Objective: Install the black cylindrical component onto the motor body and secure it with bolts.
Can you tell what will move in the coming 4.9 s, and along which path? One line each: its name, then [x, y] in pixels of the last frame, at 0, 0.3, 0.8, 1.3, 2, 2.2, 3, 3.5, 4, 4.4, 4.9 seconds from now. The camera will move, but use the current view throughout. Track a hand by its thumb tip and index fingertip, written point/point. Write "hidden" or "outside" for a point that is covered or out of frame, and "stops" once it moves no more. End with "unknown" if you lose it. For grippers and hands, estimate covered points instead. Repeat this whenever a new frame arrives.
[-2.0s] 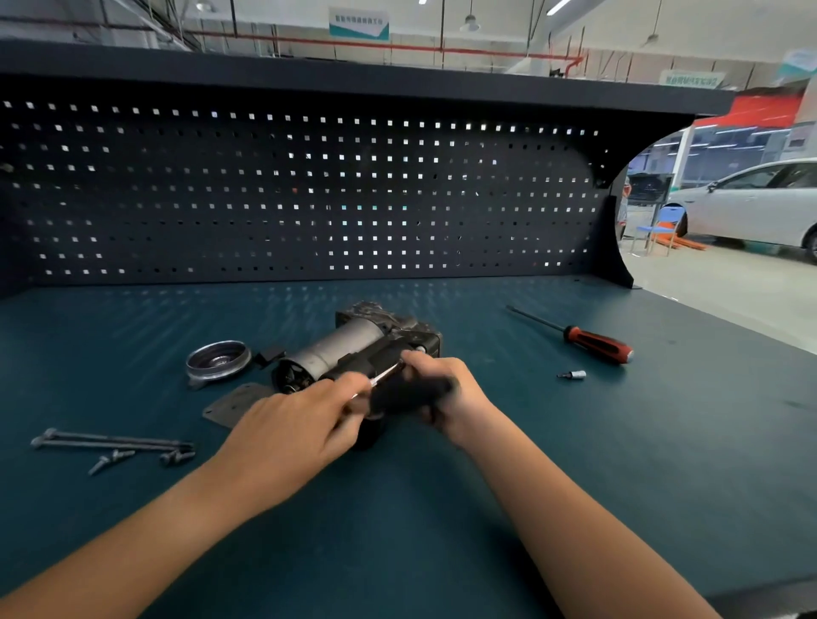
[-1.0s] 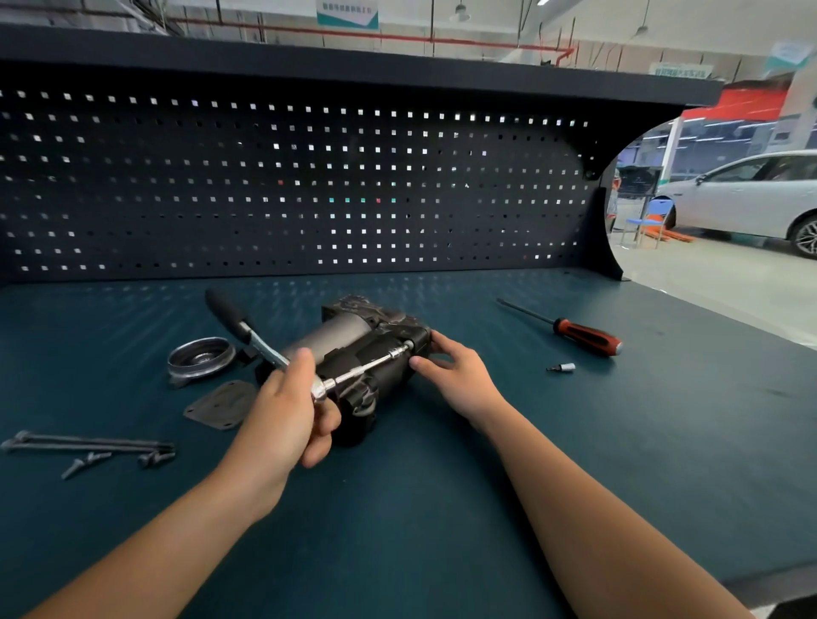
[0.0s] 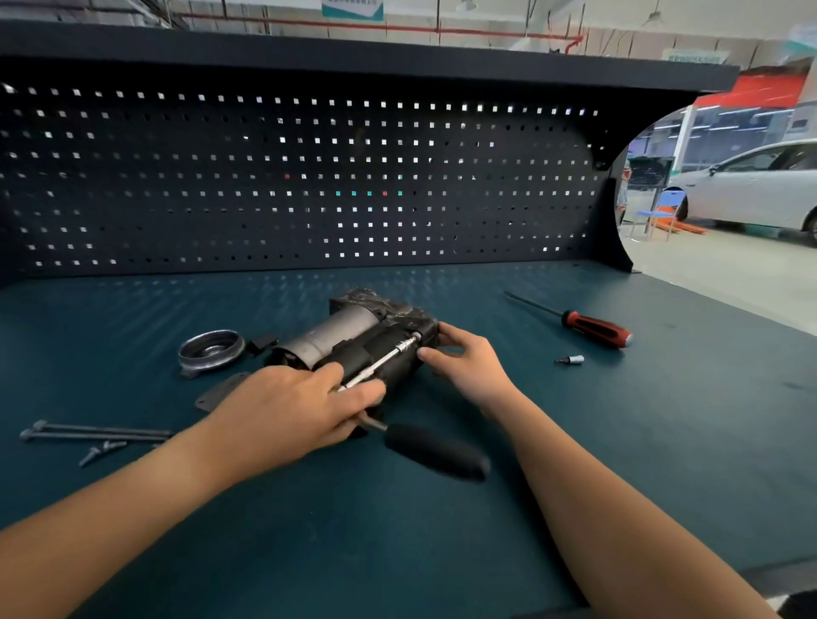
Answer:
ratchet wrench with black handle and extension bar: [363, 417] [302, 359] [373, 445] [307, 357] [305, 347] [313, 356] [335, 370] [314, 357] [354, 388] [369, 395] [301, 407]
left hand: [347, 409]/[364, 384] [321, 343]/[341, 343] [358, 437]/[378, 414] [315, 326]/[336, 337] [316, 326]/[340, 340] [322, 336]/[342, 348] [360, 368]/[355, 348] [332, 338]/[345, 350] [383, 391]/[375, 357] [364, 409]/[343, 390] [288, 306]/[291, 298]
right hand: [417, 351]/[421, 326] [415, 349]/[430, 332] [419, 349]/[424, 333] [385, 342]/[375, 376] [386, 341]/[375, 376] [376, 347]/[367, 378] [375, 363]/[376, 387] [423, 363]/[444, 340] [425, 350]/[413, 340] [421, 350]/[414, 338] [410, 347]/[409, 345]

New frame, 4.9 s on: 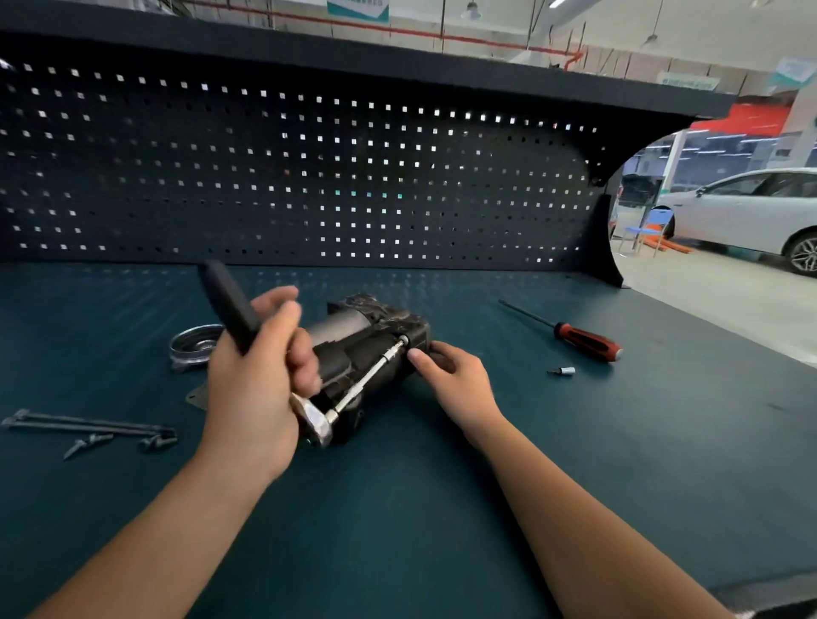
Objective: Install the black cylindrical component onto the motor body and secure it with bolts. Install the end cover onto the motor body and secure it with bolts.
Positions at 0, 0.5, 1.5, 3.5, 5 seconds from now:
ratchet wrench with black handle and extension bar: [300, 407] [276, 401] [269, 396] [232, 507] [195, 459]
motor body with black cylindrical component: [354, 356] [351, 355] [346, 351] [324, 360] [372, 349]
left hand: [292, 304]/[296, 297] [196, 292]/[241, 322] [244, 273]/[269, 323] [234, 571]/[194, 559] outside/[202, 563]
right hand: [407, 351]/[406, 349] [404, 359]/[404, 331] [394, 375]/[392, 344] [397, 342]/[400, 349] [412, 385]/[433, 320]

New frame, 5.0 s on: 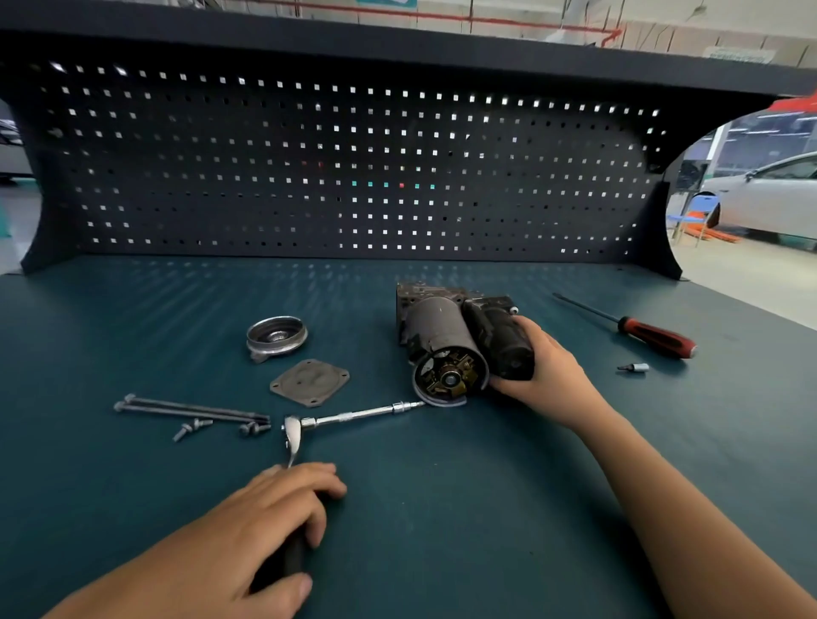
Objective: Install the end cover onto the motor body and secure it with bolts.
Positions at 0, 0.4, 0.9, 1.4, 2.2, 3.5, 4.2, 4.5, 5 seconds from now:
ratchet wrench with black handle and extension bar: [292, 445] [288, 444] [312, 436] [313, 436] [303, 441] [344, 413] stops
motor body with black cylindrical component: [458, 343] [456, 342] [443, 346] [448, 347] [457, 340] [448, 333] [470, 265] [491, 268] [500, 280]
round gray metal end cover: [277, 337] [277, 337] [277, 337] [277, 337] [277, 337] [272, 257] [395, 198] [461, 178] [479, 193]
left hand: [291, 603]/[327, 545] [329, 593]/[341, 540] [319, 565]/[354, 531] [313, 573]/[337, 543] [306, 575]/[324, 543] [260, 249]/[268, 273] [371, 196]/[391, 201] [434, 156]/[454, 179] [460, 166]/[477, 196]
right hand: [486, 379]/[504, 314] [492, 379]/[501, 313] [477, 378]/[486, 308] [475, 379]/[490, 309] [484, 355]/[505, 315] [476, 334]/[506, 302] [493, 205]/[505, 268] [530, 220]/[518, 289] [490, 322]/[531, 282]

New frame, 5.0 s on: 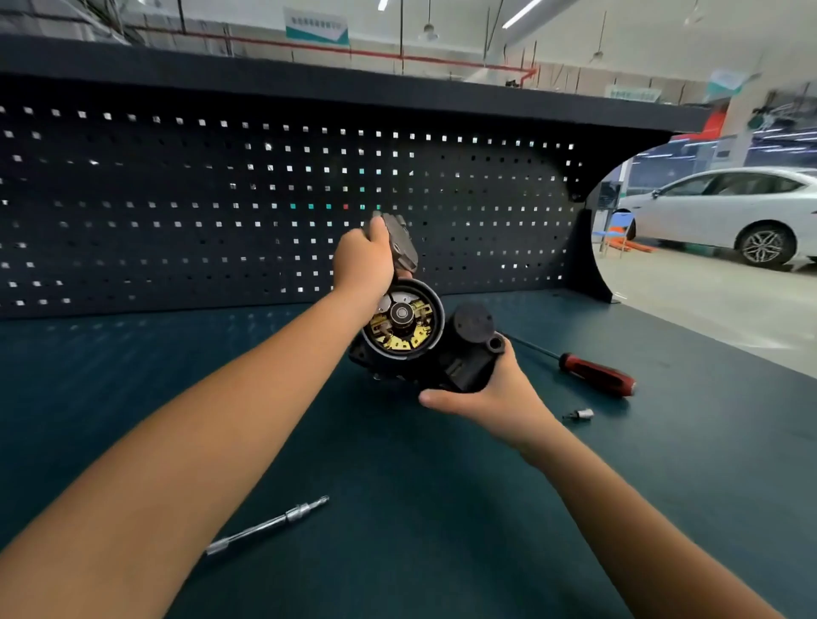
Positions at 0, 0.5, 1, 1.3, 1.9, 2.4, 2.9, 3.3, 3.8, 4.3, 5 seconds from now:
motor body with black cylindrical component: [425, 341] [422, 357] [424, 403] [422, 406] [412, 406] [425, 411] [416, 411] stops
round gray metal end cover: [394, 244] [383, 257] [382, 290] [394, 308] [369, 463] [399, 465] [390, 469] [392, 464] [384, 482] [395, 477] [401, 468]
left hand: [372, 214]/[395, 245] [354, 231]/[383, 261] [353, 280]/[373, 311] [370, 297]/[387, 323] [359, 414]/[364, 404] [399, 438]/[373, 422] [365, 483]/[346, 407] [370, 461]/[348, 396] [354, 490]/[344, 455] [399, 439]/[406, 417] [382, 431]/[383, 418]
right hand: [416, 395]/[462, 336] [432, 405]/[463, 342] [435, 421]/[468, 377] [436, 426]/[476, 372] [435, 449]/[461, 382] [418, 489]/[435, 370] [398, 476]/[427, 391] [408, 476]/[425, 394] [402, 487]/[388, 439] [417, 466]/[432, 444] [451, 483]/[454, 371]

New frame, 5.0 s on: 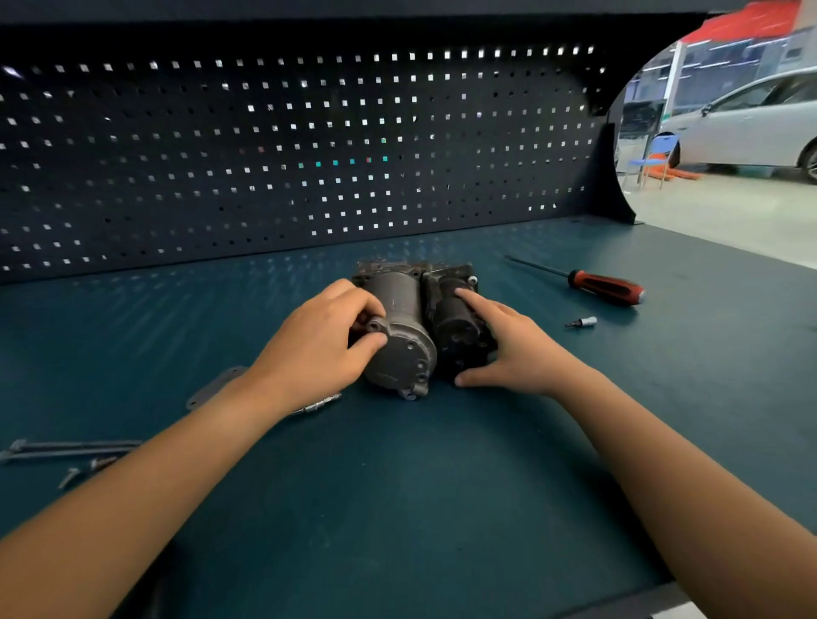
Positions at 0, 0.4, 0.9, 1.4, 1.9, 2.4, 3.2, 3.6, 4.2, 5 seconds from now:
round gray metal end cover: [398, 359] [395, 361] [399, 364] [387, 363] [369, 371] [386, 360] [380, 355] [378, 355] [388, 364] [375, 381]
left hand: [381, 331]/[382, 320] [372, 348]/[368, 337] [379, 351]/[374, 328] [365, 356]/[368, 319] [337, 366]/[338, 348] [408, 363]/[430, 321] [358, 353]/[357, 316] [355, 342]/[348, 308] [371, 357]/[354, 329] [344, 356]/[347, 335]
right hand: [452, 381]/[454, 283] [413, 368]/[442, 286] [416, 372]/[444, 289] [409, 373]/[441, 290] [433, 341]/[458, 286] [388, 388]/[398, 355] [437, 350]/[447, 348] [426, 358]/[467, 291] [422, 360]/[466, 282] [433, 356]/[460, 290]

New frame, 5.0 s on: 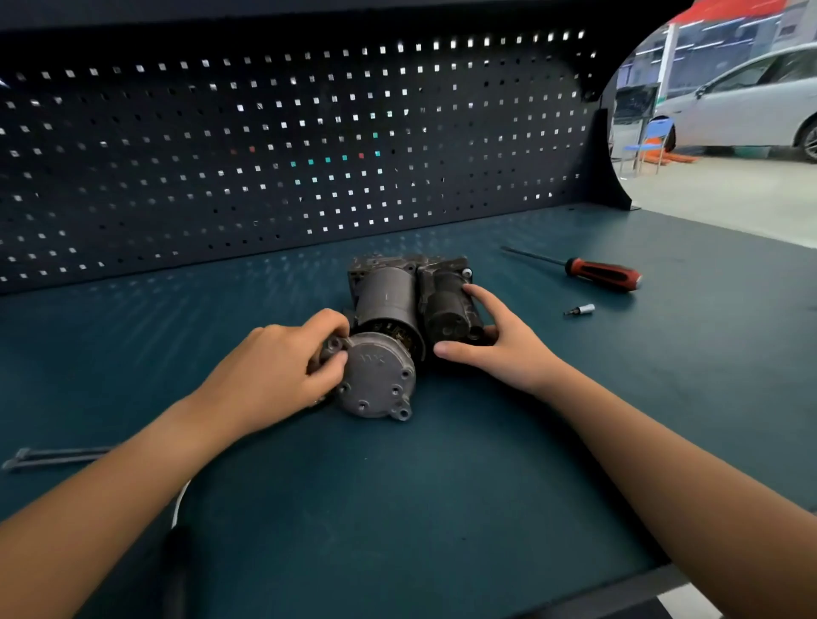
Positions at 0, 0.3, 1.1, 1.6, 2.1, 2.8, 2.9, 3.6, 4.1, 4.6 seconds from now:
motor body with black cylindrical component: [410, 308] [403, 308] [385, 282] [337, 272] [314, 287] [295, 265] stops
round gray metal end cover: [374, 375] [367, 383] [449, 428] [433, 427] [374, 422] [302, 323] [303, 334] [325, 351] [325, 339] [327, 341]
left hand: [342, 352]/[345, 331] [339, 373]/[333, 346] [413, 462]/[417, 393] [405, 471]/[409, 458] [366, 477]/[401, 449] [253, 344]/[279, 329] [256, 345]/[290, 330] [299, 355]/[293, 347] [308, 337]/[278, 344] [305, 337]/[290, 309]
right hand: [431, 349]/[456, 282] [427, 340]/[452, 282] [404, 267]/[433, 229] [324, 260]/[361, 209] [286, 287]/[314, 226] [369, 303]/[349, 344] [330, 359]/[329, 384] [345, 364]/[369, 375] [349, 344]/[379, 370] [340, 340]/[357, 307]

